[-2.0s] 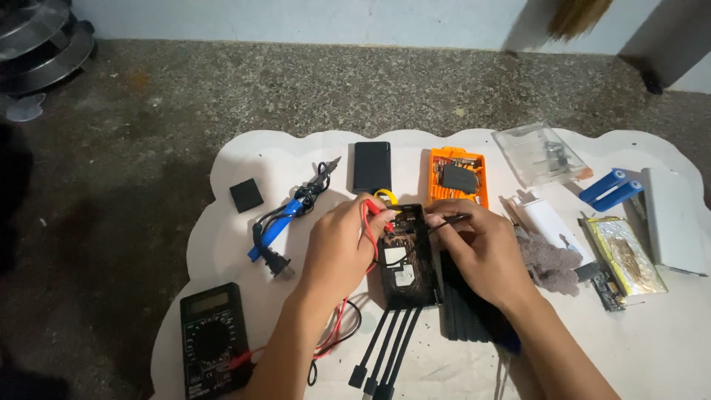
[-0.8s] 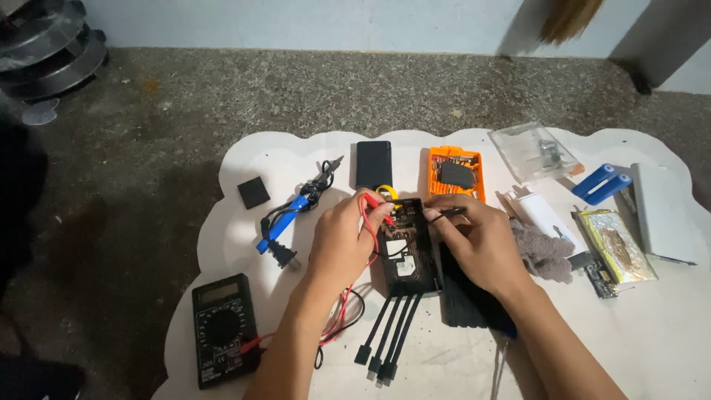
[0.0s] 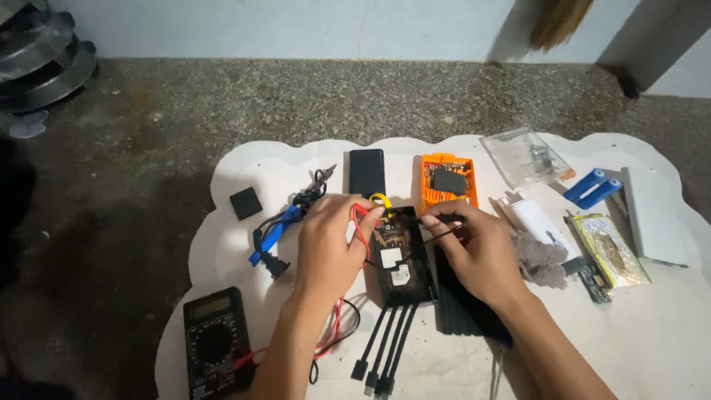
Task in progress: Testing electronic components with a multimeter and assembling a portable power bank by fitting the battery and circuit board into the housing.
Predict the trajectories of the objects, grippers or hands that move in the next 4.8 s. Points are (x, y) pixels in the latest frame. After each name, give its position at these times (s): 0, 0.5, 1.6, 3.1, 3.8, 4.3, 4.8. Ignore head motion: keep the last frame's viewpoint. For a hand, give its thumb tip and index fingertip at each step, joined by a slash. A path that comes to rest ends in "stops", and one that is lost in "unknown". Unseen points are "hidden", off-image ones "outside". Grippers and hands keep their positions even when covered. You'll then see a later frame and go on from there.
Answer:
black multimeter probe: (444, 219) (431, 225) (430, 229) (428, 227) (427, 229) (417, 233) (445, 222)
right hand: (428, 220)/(425, 214) (414, 227)/(411, 219) (412, 230)/(407, 222) (410, 228)/(405, 220) (411, 229)/(405, 222) (408, 238)/(401, 226) (434, 221)/(430, 209)

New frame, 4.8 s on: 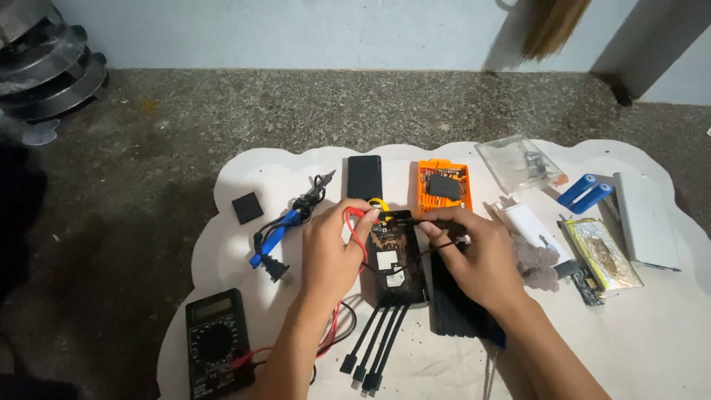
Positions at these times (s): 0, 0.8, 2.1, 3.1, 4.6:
open black power bank housing with built-in cables: (397, 259) (398, 259) (393, 299) stops
red multimeter probe: (358, 213) (364, 213) (351, 256) (341, 270) (352, 242)
black multimeter probe: (438, 223) (429, 224) (428, 248) (330, 224) (439, 241)
left hand: (376, 211)/(371, 211) (382, 213)/(379, 211) (364, 258)/(360, 259) (352, 245)/(347, 261) (364, 226)/(373, 233)
right hand: (427, 222)/(423, 211) (413, 223)/(406, 211) (421, 264)/(415, 262) (368, 217)/(371, 218) (434, 252)/(422, 235)

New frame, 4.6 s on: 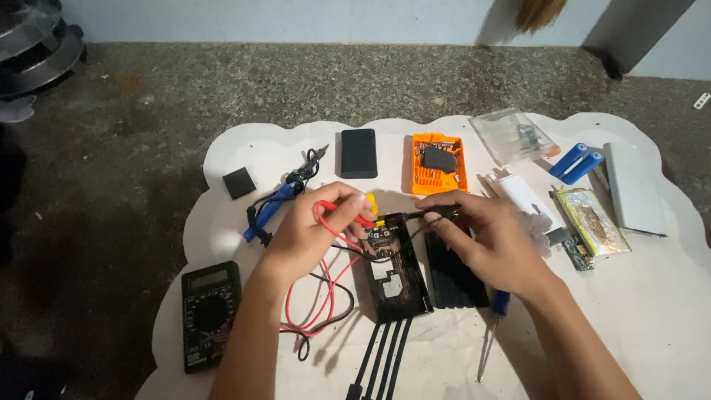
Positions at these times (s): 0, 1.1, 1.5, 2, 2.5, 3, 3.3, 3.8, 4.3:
open black power bank housing with built-in cables: (394, 268) (392, 247) stops
red multimeter probe: (349, 214) (353, 200) (351, 201) (352, 202) (355, 206) (358, 209) stops
black multimeter probe: (437, 211) (426, 212) (419, 209) (431, 208) (422, 216) (413, 215) (414, 214) (418, 220) (418, 226)
left hand: (361, 197)/(370, 206) (371, 196)/(368, 198) (369, 200)/(363, 205) (366, 197)/(363, 201) (379, 205)/(373, 200) stops
right hand: (431, 222)/(419, 206) (425, 217)/(409, 205) (413, 210)/(398, 201) (418, 213)/(413, 207) (413, 218)/(404, 209) (408, 216)/(399, 209) (413, 217)/(406, 210) (419, 223)/(407, 213) (411, 226)/(400, 217)

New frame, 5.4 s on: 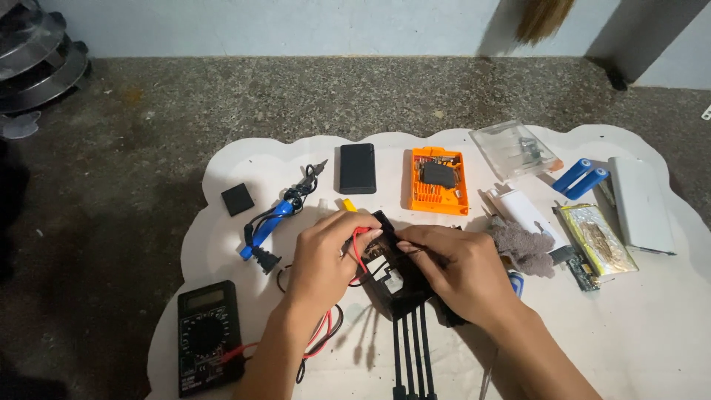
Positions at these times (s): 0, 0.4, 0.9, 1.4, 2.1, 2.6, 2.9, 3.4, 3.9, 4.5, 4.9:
red multimeter probe: (363, 231) (360, 229) (361, 229) (363, 227) (363, 218) (357, 221) (362, 222) (364, 222) (362, 222) (373, 212) (382, 201)
black multimeter probe: (417, 246) (415, 244) (415, 242) (414, 237) (390, 201) (372, 193) (398, 211) (416, 235) (416, 242) (403, 255) (394, 253)
left hand: (377, 230)/(381, 228) (374, 229)/(376, 225) (375, 228)/(376, 226) (378, 228)/(375, 211) (379, 225)/(373, 214) (376, 228)/(365, 223) (372, 228)/(366, 214) (376, 227)/(370, 216) (376, 224)/(371, 217) (384, 214)/(370, 217) (382, 217)/(371, 206)
right hand: (411, 245)/(399, 237) (414, 246)/(400, 238) (410, 245)/(397, 236) (408, 240)/(397, 224) (386, 208)/(389, 208) (373, 199)/(377, 204) (391, 217)/(389, 213) (411, 241)/(397, 226) (407, 243)/(394, 229) (407, 260)/(392, 235) (417, 254)/(395, 239)

